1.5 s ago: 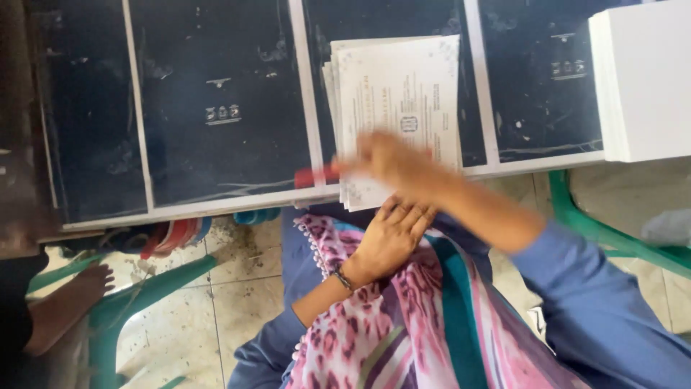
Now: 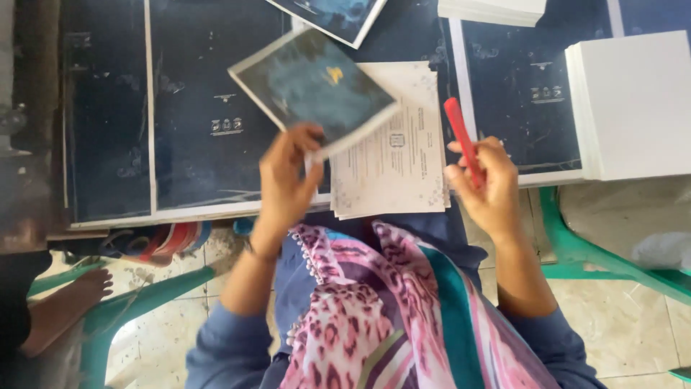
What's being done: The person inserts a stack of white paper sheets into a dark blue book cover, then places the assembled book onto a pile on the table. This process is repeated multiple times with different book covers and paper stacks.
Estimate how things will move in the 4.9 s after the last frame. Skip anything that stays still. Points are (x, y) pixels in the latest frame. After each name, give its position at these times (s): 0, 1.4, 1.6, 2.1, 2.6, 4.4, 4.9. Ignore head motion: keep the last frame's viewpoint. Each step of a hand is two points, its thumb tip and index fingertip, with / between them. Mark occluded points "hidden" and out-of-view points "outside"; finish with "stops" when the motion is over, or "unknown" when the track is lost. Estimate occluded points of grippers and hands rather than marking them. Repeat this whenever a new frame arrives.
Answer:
red folding stick: (464, 143) (322, 182) (323, 180) (368, 145) (524, 124) hidden outside
dark blue book cover: (313, 92) (342, 151) (340, 152) (342, 160) (347, 142) (342, 143) (349, 137)
left hand: (318, 156)/(313, 147) (320, 212)/(322, 194) (321, 212)/(320, 196) (302, 214)/(302, 202) (240, 198)/(237, 182) (265, 190)/(263, 178) (278, 182)/(281, 173)
right hand: (449, 165)/(453, 146) (316, 228)/(328, 208) (319, 225)/(332, 209) (386, 182)/(384, 172) (522, 152)/(530, 159) unknown

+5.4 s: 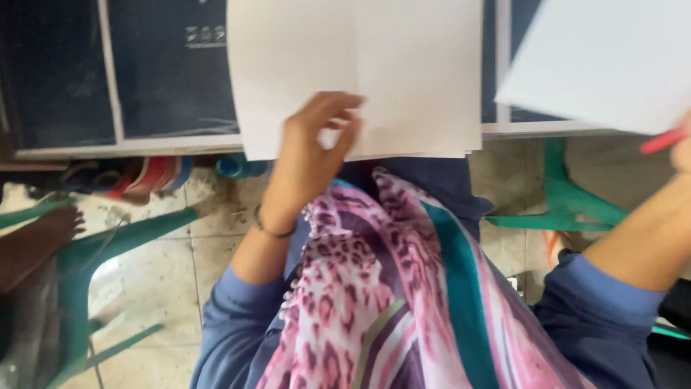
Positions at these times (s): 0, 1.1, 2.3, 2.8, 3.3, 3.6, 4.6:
red folding stick: (667, 139) (518, 56) (377, 140) (447, 19) outside (592, 43) (591, 13)
pile of assembled books: (415, 86) (415, 86) (415, 86) (415, 86) (503, 28) hidden (521, 66)
dark blue book cover: (356, 70) (362, 57) (413, 61) (410, 61) (438, 37) (488, 54) (483, 89)
thin stack of white sheets: (605, 59) (427, 55) hidden hidden hidden hidden hidden
left hand: (357, 120)/(363, 99) (360, 130)/(368, 108) (437, 192)/(444, 180) (346, 113)/(331, 77) (397, 54)/(371, 19) (424, 51)/outside outside
right hand: (653, 117)/(655, 104) (467, 93)/(495, 89) (382, 108)/(371, 105) (452, 37)/outside (537, 14)/(540, 1) (634, 10)/outside (506, 80)/(579, 38)

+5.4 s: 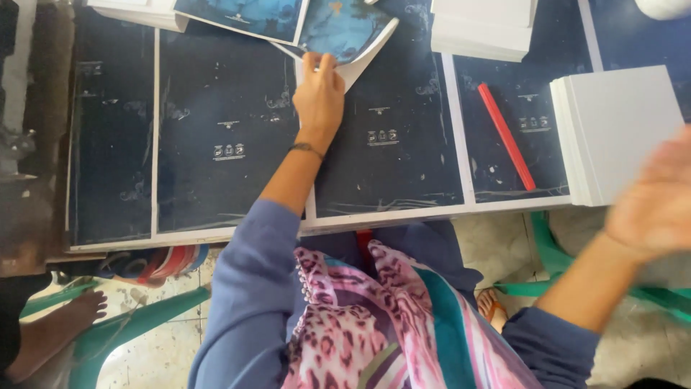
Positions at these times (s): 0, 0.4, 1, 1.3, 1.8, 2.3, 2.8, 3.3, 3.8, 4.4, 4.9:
red folding stick: (506, 137) (477, 113) (344, 216) (480, 162) outside outside (543, 156) (462, 153) (454, 144) (439, 145) (456, 162)
dark blue book cover: (343, 32) (340, 150) (342, 157) (361, 159) (352, 165) (351, 160) (346, 162) (346, 163) (345, 161) (346, 160) (361, 180)
thin stack of white sheets: hidden hidden hidden hidden (618, 141) (629, 136) (459, 150) (405, 155) (396, 153) (395, 155) (411, 172)
left hand: (330, 79)/(334, 73) (320, 220)/(319, 206) (326, 222)/(310, 205) (264, 223)/(263, 209) (253, 220)/(260, 204) (260, 204)/(264, 192) (373, 205)/(370, 182) (357, 209)/(352, 195) (356, 209)/(353, 190) (346, 205)/(353, 190) (327, 271)/(325, 249)
right hand: outside (482, 140)/(489, 132) (383, 196)/(379, 196) (470, 198)/(484, 179) (647, 146)/(689, 149) (651, 146)/outside (503, 172)/(526, 157) (444, 177)/(459, 166) (438, 175)/(457, 169) (433, 177)/(454, 176) (448, 195)/(463, 173)

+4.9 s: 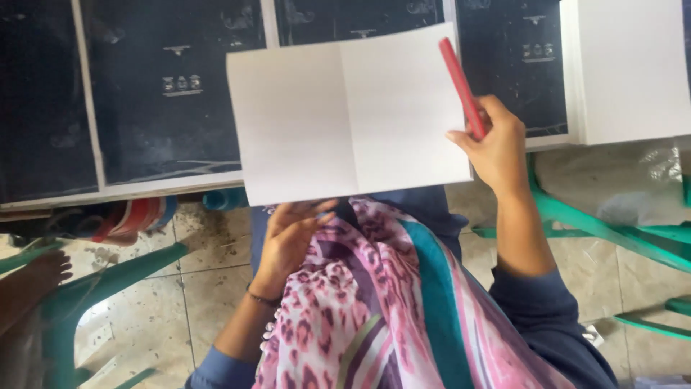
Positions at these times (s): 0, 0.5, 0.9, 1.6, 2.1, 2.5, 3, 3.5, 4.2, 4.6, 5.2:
red folding stick: (463, 92) (454, 81) (426, 94) (314, 134) outside outside (340, 154) (454, 99) outside (632, 59) (476, 82)
dark blue book cover: (350, 117) (363, 94) (360, 89) (363, 98) (367, 100) (369, 105) (317, 22) stops
dark blue book cover: outside outside outside outside outside outside (332, 98) (329, 99) (335, 106) stops
thin stack of white sheets: hidden hidden hidden hidden hidden hidden hidden hidden (624, 71) (552, 74) (396, 83)
left hand: (314, 219)/(312, 195) (372, 144)/(371, 115) (394, 180)/(403, 154) (372, 198)/(382, 195) (355, 170)/(346, 148) (341, 159)/(338, 143) (300, 160)/(278, 123) (228, 161)/(227, 135) (232, 155)/(232, 142) (304, 150)/(306, 134) (341, 161)/(336, 142)
right hand: (445, 134)/(463, 109) (423, 115)/(432, 118) (438, 121)/(443, 106) (341, 123)/(323, 116) outside outside (358, 168)/(353, 157) (440, 144)/(463, 119) (647, 74)/outside unknown

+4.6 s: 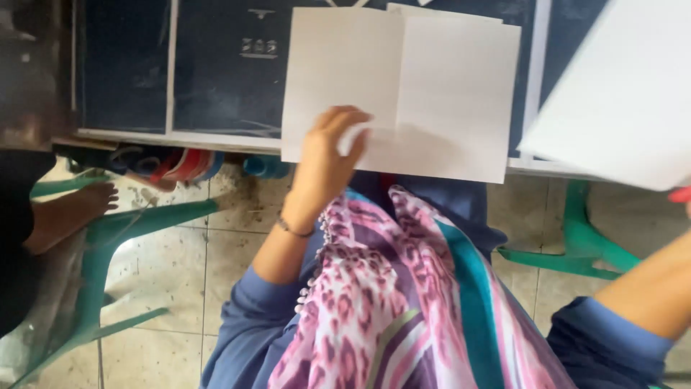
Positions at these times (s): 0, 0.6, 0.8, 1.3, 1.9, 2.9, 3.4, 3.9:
red folding stick: outside (559, 95) (559, 97) (552, 97) (519, 86) (498, 103) (420, 24) (499, 50)
dark blue book cover: (398, 93) (396, 94) (398, 94) (401, 95) (394, 91) (436, 83) (433, 93) (438, 91)
thin stack of white sheets: (637, 102) (471, 82) (470, 85) (468, 88) (454, 93) hidden hidden hidden
left hand: (364, 133)/(369, 117) (394, 151)/(393, 132) (395, 154)/(394, 133) (396, 156)/(395, 136) (392, 173)/(407, 163) (454, 174)/(472, 131) (439, 196)/(472, 171) (409, 175)/(423, 139)

